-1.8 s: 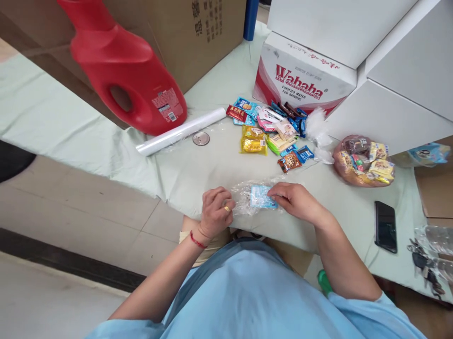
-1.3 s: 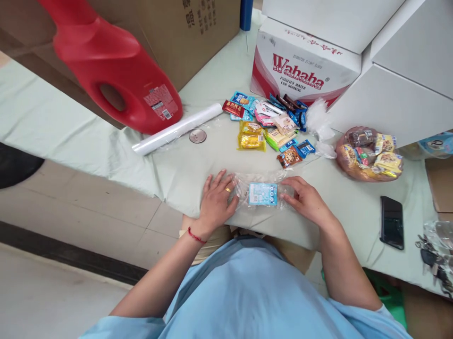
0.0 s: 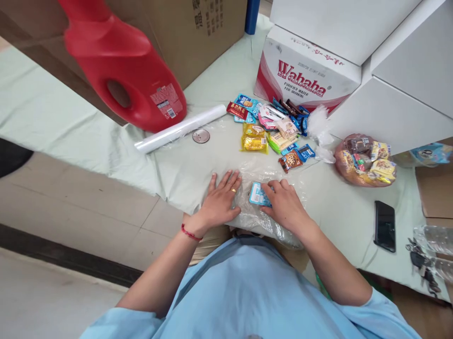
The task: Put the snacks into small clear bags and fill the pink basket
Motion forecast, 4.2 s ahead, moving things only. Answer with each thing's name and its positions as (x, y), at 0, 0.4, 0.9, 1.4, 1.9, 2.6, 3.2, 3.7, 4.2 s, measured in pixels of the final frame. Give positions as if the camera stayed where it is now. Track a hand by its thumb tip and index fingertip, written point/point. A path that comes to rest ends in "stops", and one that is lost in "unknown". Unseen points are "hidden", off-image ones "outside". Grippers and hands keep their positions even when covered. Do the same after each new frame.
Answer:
light blue snack packet: (260, 195) (258, 196) (263, 198) (269, 198) (269, 198) (269, 198) (267, 192) stops
clear plastic wrap sheet: (268, 202) (270, 203) (271, 204) (273, 205) (270, 200) (267, 193) stops
left hand: (236, 205)/(242, 179) (236, 205)/(243, 179) (236, 205)/(243, 179) (236, 204)/(243, 182) (237, 228)/(245, 215) (232, 198)/(222, 190) (230, 186)/(231, 190) (233, 186)/(233, 185) (248, 207)/(258, 203)
right hand: (263, 208)/(260, 186) (262, 206)/(257, 185) (270, 205)/(261, 188) (275, 209)/(270, 190) (294, 241)/(288, 229) (289, 190)/(295, 197) (295, 190)/(295, 193) (296, 190)/(297, 193) (296, 183)/(297, 187)

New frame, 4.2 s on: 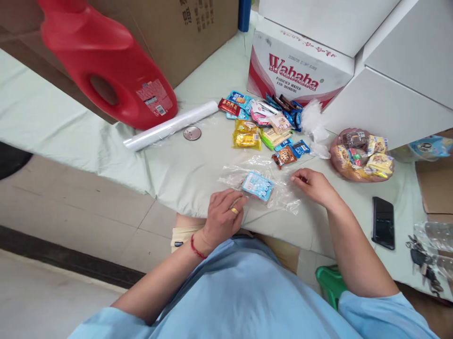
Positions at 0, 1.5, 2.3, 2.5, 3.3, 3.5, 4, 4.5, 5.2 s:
light blue snack packet: (257, 186) (258, 188) (251, 184) (255, 183) (254, 184) (252, 183) (250, 185) (270, 174) (349, 155)
clear plastic wrap sheet: (259, 187) (259, 189) (254, 185) (261, 186) (267, 191) (257, 185) (251, 185) (269, 174) (349, 155)
left hand: (237, 204)/(247, 200) (253, 194)/(259, 189) (232, 183)/(228, 182) (240, 191)/(243, 193) (257, 209)/(264, 191) (257, 209)/(264, 191) (219, 209)/(228, 209) (220, 201)/(227, 200) (224, 200)/(231, 198)
right hand: (288, 179)/(289, 183) (261, 176)/(259, 178) (252, 201)/(240, 194) (251, 203)/(241, 200) (281, 198)/(282, 200) (262, 180)/(263, 185) (228, 193)/(240, 183) (275, 185)/(266, 181) (351, 148)/(342, 149)

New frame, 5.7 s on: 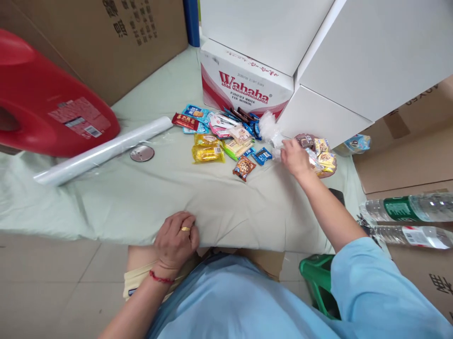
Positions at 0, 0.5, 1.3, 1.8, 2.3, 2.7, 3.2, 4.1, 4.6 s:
clear plastic wrap sheet: (278, 149) (244, 202) (231, 215) (234, 213) (241, 216) (234, 218) (237, 215) (229, 219) (240, 217)
left hand: (189, 224)/(197, 220) (190, 224)/(195, 220) (229, 234)/(224, 224) (222, 227)/(224, 231) (210, 222)/(216, 222) (221, 228)/(217, 226) (223, 233)/(223, 228) (220, 222)/(224, 230) (187, 216)/(188, 221)
right hand: (285, 151)/(282, 147) (248, 203)/(246, 201) (245, 207)/(248, 205) (236, 218)/(237, 208) (257, 211)/(258, 212) (256, 205)/(258, 197) (221, 228)/(218, 226) (239, 224)/(239, 222) (273, 202)/(278, 201)

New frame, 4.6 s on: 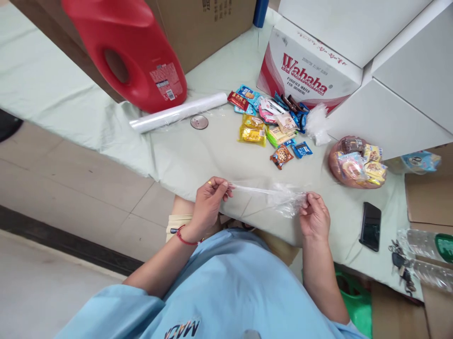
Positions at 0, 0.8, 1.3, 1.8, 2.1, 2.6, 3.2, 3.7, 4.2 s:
clear plastic wrap sheet: (273, 198) (261, 199) (273, 196) (266, 189) (254, 194) (243, 191) (270, 195) (268, 198) (262, 197)
left hand: (232, 181)/(229, 187) (230, 192)/(230, 177) (252, 202)/(252, 200) (251, 210)/(254, 215) (253, 211)/(255, 198) (220, 223)/(222, 205) (249, 186)/(253, 170) (247, 187)/(250, 170) (241, 176)/(248, 163)
right hand: (308, 195)/(311, 196) (286, 202)/(284, 201) (298, 200)/(296, 198) (305, 190)/(295, 186) (270, 187)/(268, 184) (269, 190)/(264, 190) (312, 203)/(311, 198) (285, 262)/(275, 262) (234, 243)/(222, 228)

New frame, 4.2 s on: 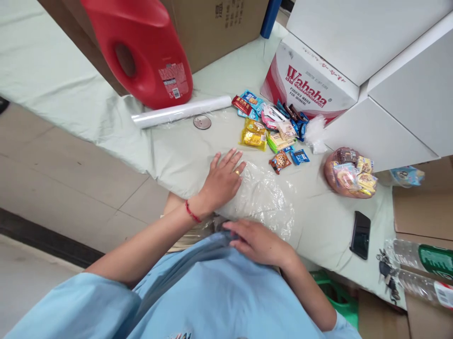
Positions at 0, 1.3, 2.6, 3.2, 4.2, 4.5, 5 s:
clear plastic wrap sheet: (260, 201) (249, 199) (249, 199) (256, 203) (256, 194) stops
green-edged snack bar: (280, 141) (305, 149) (248, 200) (280, 189) (252, 190) stops
light blue snack packet: (288, 149) (288, 149) (288, 149) (288, 149) (291, 146) (292, 145) (253, 195)
left hand: (240, 179)/(247, 166) (237, 181)/(243, 171) (238, 180)/(243, 169) (236, 182)/(243, 169) (232, 180)/(238, 167) stops
right hand: (230, 246)/(219, 231) (314, 149)/(315, 153) (251, 212)/(256, 193) (280, 201)/(286, 186) (277, 148)/(279, 147) (291, 147)/(290, 144) (259, 190)/(259, 183)

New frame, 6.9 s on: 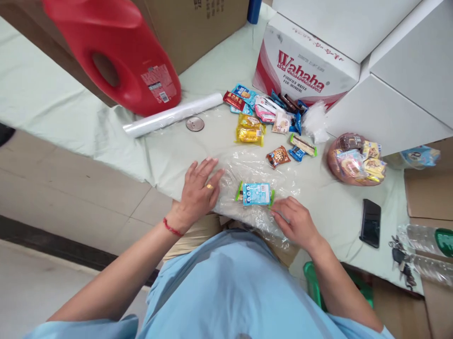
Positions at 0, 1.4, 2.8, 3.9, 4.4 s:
clear plastic wrap sheet: (255, 193) (261, 194) (256, 194) (268, 196) (271, 195)
left hand: (216, 186)/(227, 171) (218, 196)/(223, 196) (209, 207)/(221, 206) (242, 205)/(250, 193) (253, 224)/(264, 220)
right hand: (272, 216)/(265, 209) (255, 205)/(250, 181) (276, 243)/(269, 227) (255, 204)/(247, 193) (255, 204)/(247, 188)

